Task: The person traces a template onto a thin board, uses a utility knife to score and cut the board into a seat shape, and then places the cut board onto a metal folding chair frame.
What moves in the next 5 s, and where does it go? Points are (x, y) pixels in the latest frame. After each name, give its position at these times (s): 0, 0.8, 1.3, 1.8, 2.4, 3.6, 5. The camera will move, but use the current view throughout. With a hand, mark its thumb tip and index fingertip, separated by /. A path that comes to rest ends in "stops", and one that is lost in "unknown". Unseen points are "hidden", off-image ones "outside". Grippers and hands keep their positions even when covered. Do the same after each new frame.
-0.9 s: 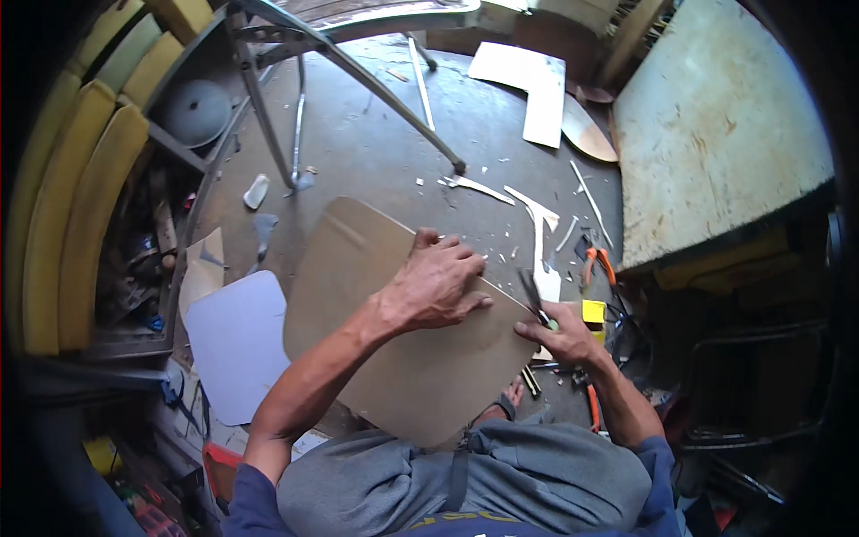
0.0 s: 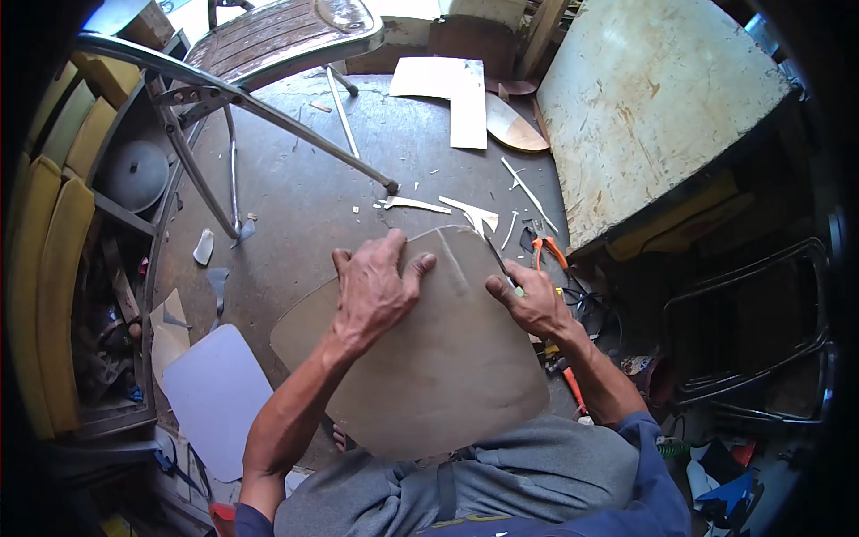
thin seat-shaped board: (419, 349) (431, 350) (431, 353) (430, 353) (431, 354) (431, 355) (395, 338)
green-handled scissors: (506, 274) (521, 286) (520, 271) (519, 275) (520, 271) (526, 257) hidden
left hand: (429, 256)/(400, 257) (446, 267)/(415, 266) (448, 268)/(418, 264) (447, 268)/(416, 266) (449, 268)/(417, 266) (451, 272)/(421, 269) (422, 229)/(394, 226)
right hand: (489, 279)/(500, 277) (504, 295)/(507, 293) (497, 292)/(526, 278) (496, 292)/(522, 282) (498, 289)/(522, 274) (510, 284)/(535, 266) (487, 292)/(464, 253)

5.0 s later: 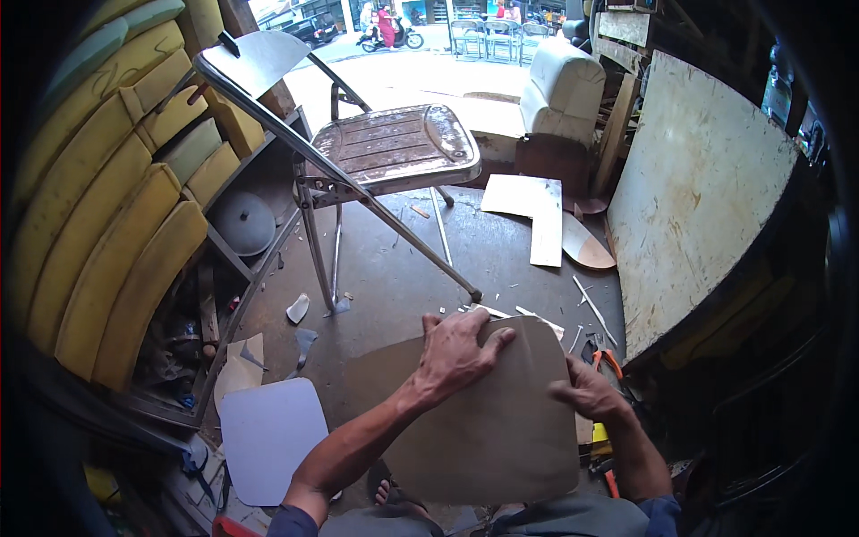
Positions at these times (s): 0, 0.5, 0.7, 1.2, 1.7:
thin seat-shaped board: (470, 413) (633, 193) (585, 169) (444, 247) (334, 282)
metal folding chair: (369, 161) (373, 158) (373, 171) (345, 167) (331, 171)
left hand: (507, 331)/(486, 326) (412, 209)/(404, 213) (413, 238)/(405, 237) (353, 322)/(338, 303) (195, 316)/(208, 293)
right hand: (551, 387)/(538, 355) (717, 280)/(702, 263) (688, 238)/(673, 219) (597, 330)/(594, 343) (460, 345)/(484, 260)

